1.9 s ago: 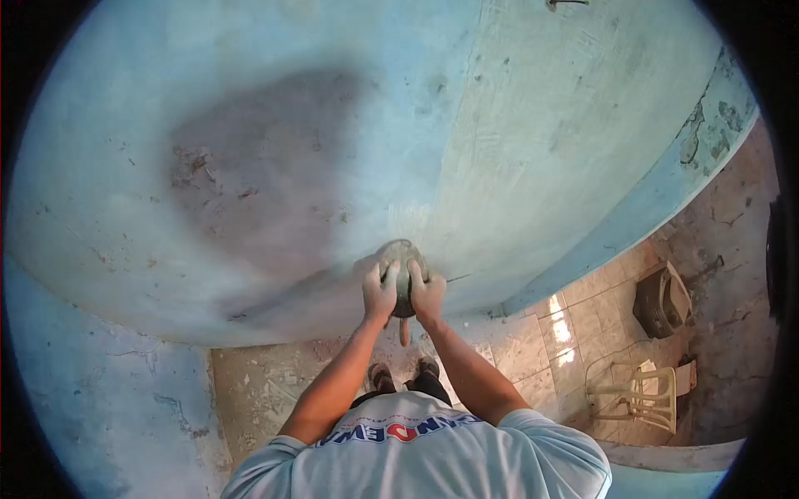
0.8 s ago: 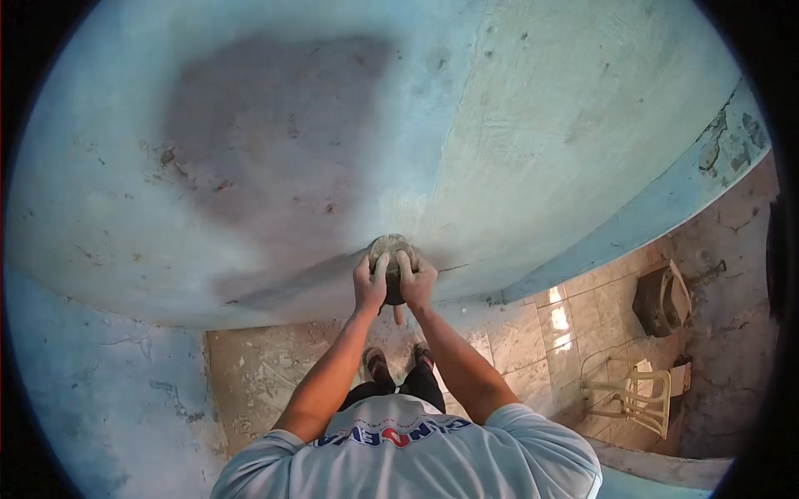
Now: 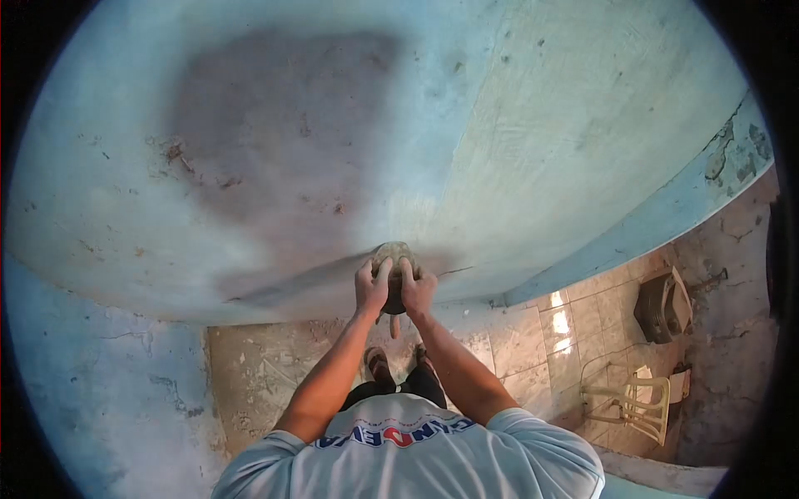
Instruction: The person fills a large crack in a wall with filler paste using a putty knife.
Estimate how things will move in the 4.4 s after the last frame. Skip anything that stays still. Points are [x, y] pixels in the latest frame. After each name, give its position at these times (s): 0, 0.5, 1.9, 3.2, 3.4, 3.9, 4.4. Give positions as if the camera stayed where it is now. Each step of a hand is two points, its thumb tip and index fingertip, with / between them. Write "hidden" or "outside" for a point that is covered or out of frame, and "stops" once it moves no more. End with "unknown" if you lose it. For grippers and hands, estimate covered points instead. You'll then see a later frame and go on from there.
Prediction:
round grey abrasive tool with wooden handle: [393, 278] [394, 271] [395, 291] [395, 282] [393, 241] [393, 240] [398, 279]
left hand: [388, 261]/[387, 260] [387, 257]/[387, 257] [387, 270]/[385, 267] [387, 254]/[385, 250] [387, 222]/[387, 221] [384, 219]/[384, 221] [390, 261]/[390, 261]
right hand: [404, 262]/[404, 273] [406, 253]/[405, 264] [405, 270]/[407, 274] [408, 258]/[405, 262] [406, 223]/[404, 224] [408, 220]/[407, 221] [404, 263]/[407, 269]

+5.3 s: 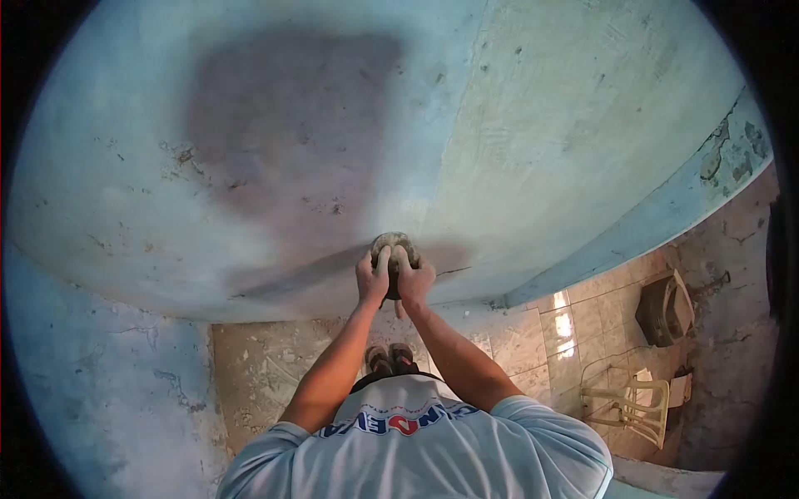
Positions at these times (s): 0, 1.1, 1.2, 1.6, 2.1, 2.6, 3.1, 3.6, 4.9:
round grey abrasive tool with wooden handle: [393, 267] [395, 276] [392, 258] [385, 263] [386, 281] [390, 298] [390, 275] [383, 264] [376, 245]
left hand: [387, 251]/[387, 253] [387, 256]/[385, 256] [385, 244]/[387, 245] [377, 246]/[378, 249] [380, 263]/[379, 262] [382, 270]/[380, 270] [382, 257]/[382, 255] [373, 247]/[377, 245] [360, 227]/[366, 230]
right hand: [400, 253]/[407, 261] [401, 257]/[407, 265] [401, 242]/[403, 250] [392, 247]/[393, 254] [394, 264]/[397, 274] [396, 273]/[401, 282] [395, 259]/[401, 267] [390, 248]/[393, 255] [386, 230]/[388, 235]

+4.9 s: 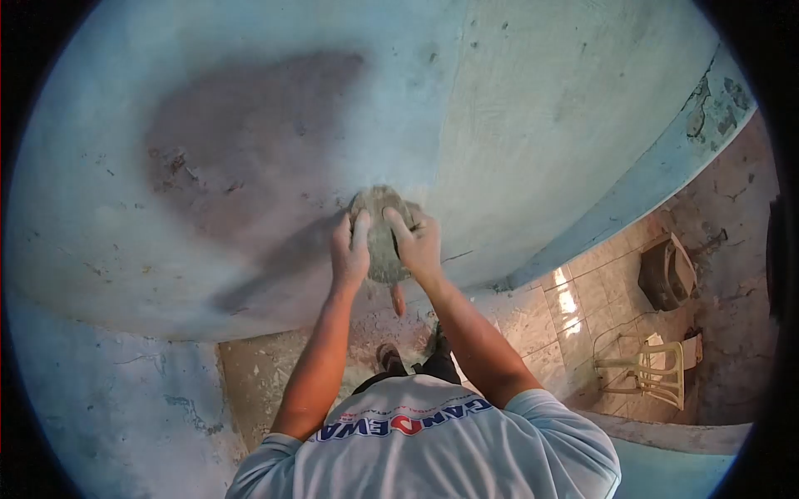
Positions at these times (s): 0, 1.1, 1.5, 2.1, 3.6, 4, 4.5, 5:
round grey abrasive tool with wooden handle: [381, 235] [382, 242] [385, 245] [387, 229] [387, 249] [385, 259] [387, 272] [393, 287]
left hand: [363, 217]/[369, 221] [365, 220]/[369, 221] [371, 222]/[372, 228] [371, 207]/[376, 207] [373, 230]/[377, 229] [372, 241]/[375, 243] [374, 253]/[378, 256] [381, 265]/[382, 265]
right hand: [390, 218]/[392, 224] [390, 221]/[390, 225] [395, 223]/[396, 232] [395, 209]/[393, 212] [397, 227]/[397, 237] [392, 241]/[394, 243] [395, 253]/[397, 260] [398, 266]/[401, 271]

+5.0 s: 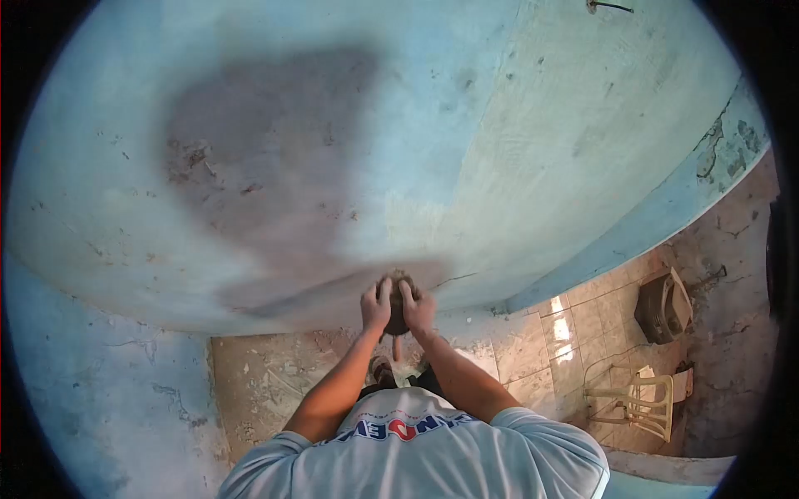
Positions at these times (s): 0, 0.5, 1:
round grey abrasive tool with wooden handle: [397, 303] [399, 304] [394, 274]
left hand: [387, 280]/[387, 280] [386, 275]/[386, 278] [384, 253]/[386, 256]
right hand: [404, 283]/[406, 288] [404, 277]/[406, 282] [402, 255]/[405, 261]

